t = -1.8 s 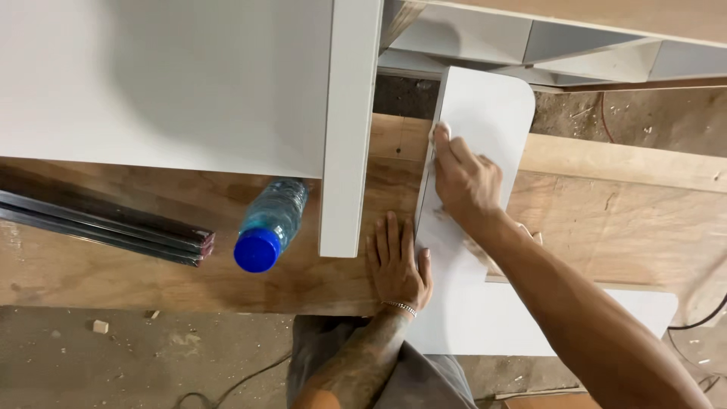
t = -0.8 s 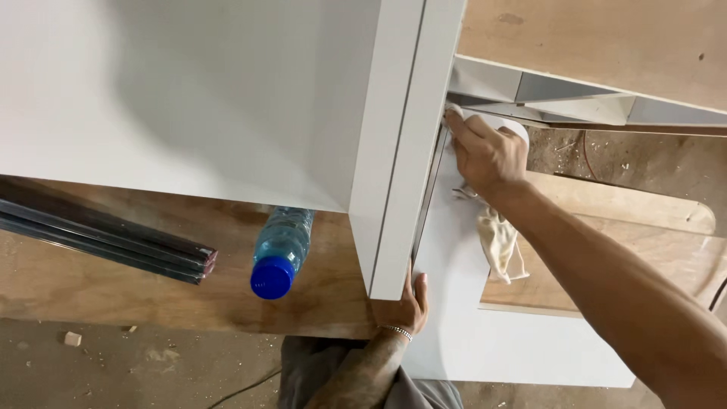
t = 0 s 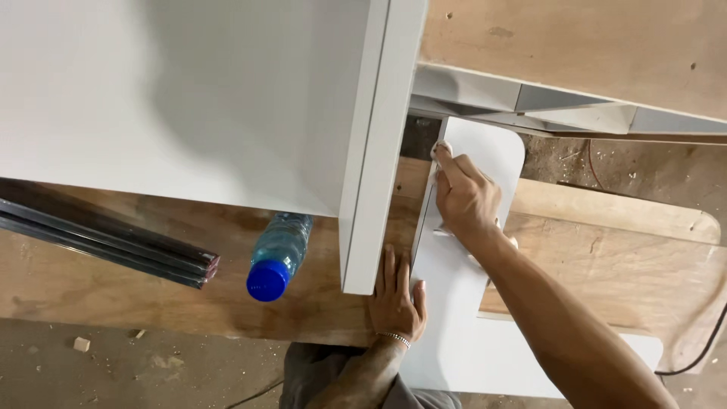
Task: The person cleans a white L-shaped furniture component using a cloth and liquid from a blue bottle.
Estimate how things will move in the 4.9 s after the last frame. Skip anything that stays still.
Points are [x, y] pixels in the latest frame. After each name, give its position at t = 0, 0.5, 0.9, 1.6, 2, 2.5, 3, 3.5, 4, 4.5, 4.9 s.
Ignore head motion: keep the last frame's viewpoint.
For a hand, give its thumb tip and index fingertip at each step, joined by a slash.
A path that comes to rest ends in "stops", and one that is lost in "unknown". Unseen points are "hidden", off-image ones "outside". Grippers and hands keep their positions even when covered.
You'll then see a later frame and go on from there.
white cloth rag: [477, 244] [487, 249] [515, 253] [508, 226] [485, 225] [497, 250] [507, 282] [490, 389] [537, 388] [498, 398] [511, 397]
left hand: [422, 282]/[406, 254] [422, 285]/[404, 256] [422, 284]/[404, 254] [421, 286]/[403, 260] [422, 284]/[404, 254] [423, 283]/[405, 254] [419, 286]/[402, 258] [423, 284]/[410, 257] [480, 253]/[477, 217] [477, 254]/[476, 217] [481, 255]/[482, 219]
right hand: [449, 158]/[442, 145] [474, 158]/[477, 137] [467, 170]/[477, 144] [461, 136]/[456, 139] [455, 129]/[446, 115] [439, 151]/[435, 146] [426, 269]/[421, 259] [448, 405]/[453, 387] [576, 369]/[559, 367] [487, 340]/[500, 319] [479, 335]/[485, 315]

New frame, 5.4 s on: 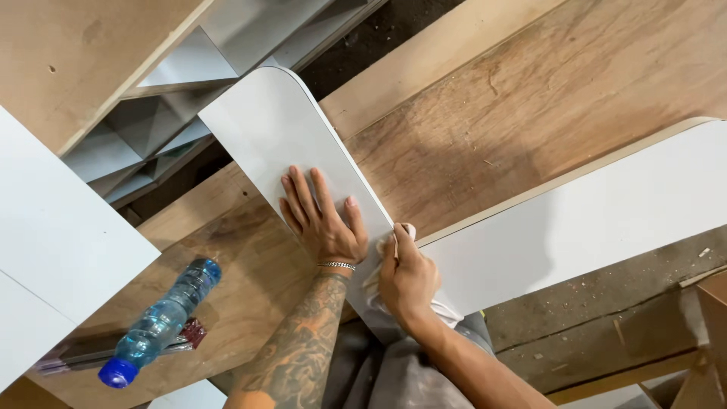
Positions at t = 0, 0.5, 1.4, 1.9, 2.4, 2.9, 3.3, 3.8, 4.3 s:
white cloth rag: [432, 301] [377, 262] [346, 159] [393, 167] [593, 374] [660, 205] [706, 194] outside outside
left hand: [352, 200]/[316, 171] [351, 200]/[314, 170] [350, 202]/[318, 171] [357, 204]/[323, 172] [355, 199]/[319, 169] [368, 199]/[330, 170] stops
right hand: [391, 243]/[393, 228] [379, 218]/[383, 207] [256, 86]/[251, 81] [334, 103]/[336, 99] [499, 280]/[500, 271] outside outside/[726, 129] outside outside

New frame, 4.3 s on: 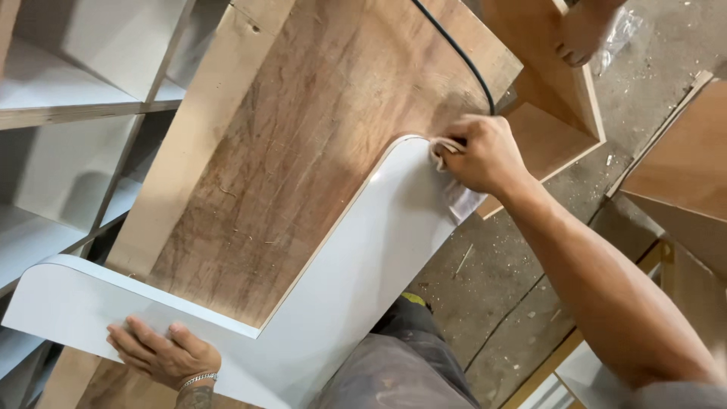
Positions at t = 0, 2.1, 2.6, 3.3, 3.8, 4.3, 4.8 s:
white cloth rag: [457, 187] hidden [470, 390] [558, 356] [571, 225] [476, 199] [467, 237]

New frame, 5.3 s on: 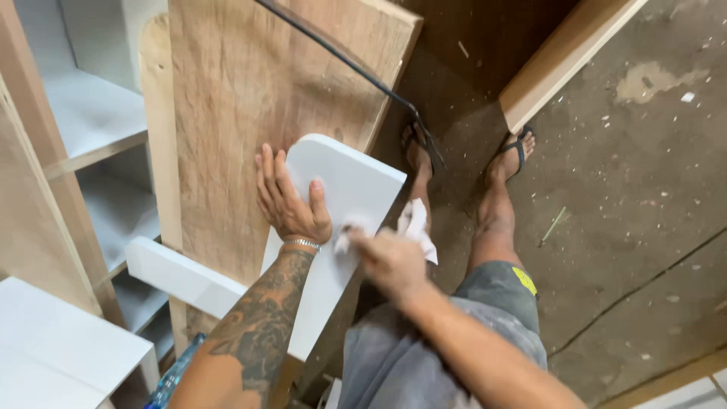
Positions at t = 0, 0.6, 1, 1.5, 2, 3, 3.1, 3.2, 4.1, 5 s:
white cloth rag: [409, 227] [402, 237] [348, 257] [327, 278] [325, 274] [335, 283] [339, 267] [338, 289] [313, 375] [315, 363]
left hand: [315, 188]/[280, 160] [316, 184]/[280, 156] [302, 208]/[274, 178] [302, 278]/[275, 251] [301, 279]/[278, 249] [302, 279]/[278, 250] [302, 279]/[278, 250] [301, 278]/[277, 249] [299, 276]/[273, 253] [296, 281]/[283, 255]
right hand: [360, 255]/[351, 247] [363, 257]/[350, 242] [359, 283]/[346, 246] [326, 302]/[335, 264] [325, 293]/[338, 258] [349, 305]/[343, 271] [354, 301]/[345, 262] [340, 301]/[335, 274] [313, 368]/[322, 362] [300, 361]/[304, 355]

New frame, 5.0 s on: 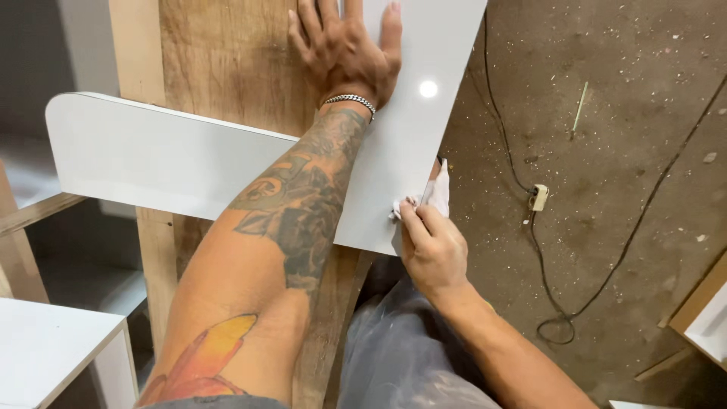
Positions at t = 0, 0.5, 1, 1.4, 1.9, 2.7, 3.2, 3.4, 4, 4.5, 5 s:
white cloth rag: [429, 199] [424, 190] [423, 194] [425, 204] [434, 207] [435, 217] [412, 261] [426, 226] [461, 111] [481, 47] [443, 168]
right hand: [401, 210]/[406, 196] [404, 202]/[403, 197] [409, 202]/[405, 194] [415, 202]/[412, 202] [407, 210]/[403, 207] [411, 244]/[406, 238] [410, 260]/[409, 259] [420, 219]/[420, 220] [457, 97]/[455, 116] [473, 45]/[467, 64] [438, 149]/[437, 167]

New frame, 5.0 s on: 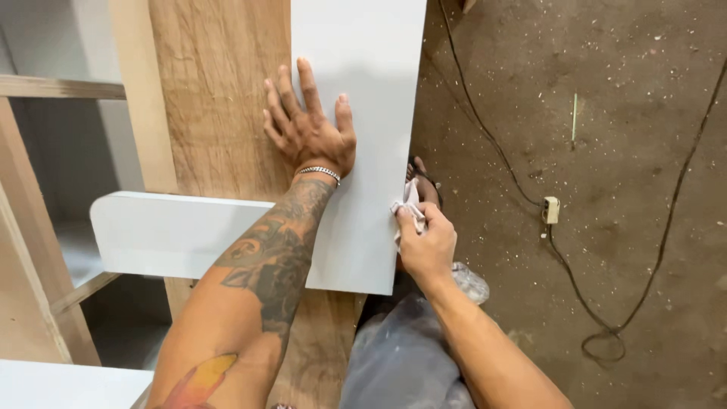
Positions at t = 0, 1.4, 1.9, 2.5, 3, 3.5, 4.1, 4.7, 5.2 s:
white cloth rag: [410, 209] [414, 159] [413, 203] [414, 128] [432, 84] [420, 61] [425, 25] [429, 31] [428, 5]
right hand: [402, 193]/[405, 209] [406, 147]/[411, 169] [396, 220]/[406, 242] [409, 111]/[420, 131] [413, 153]/[406, 169] [424, 54]/[412, 54] [428, 13]/[416, 20] [423, 38]/[420, 40] outside

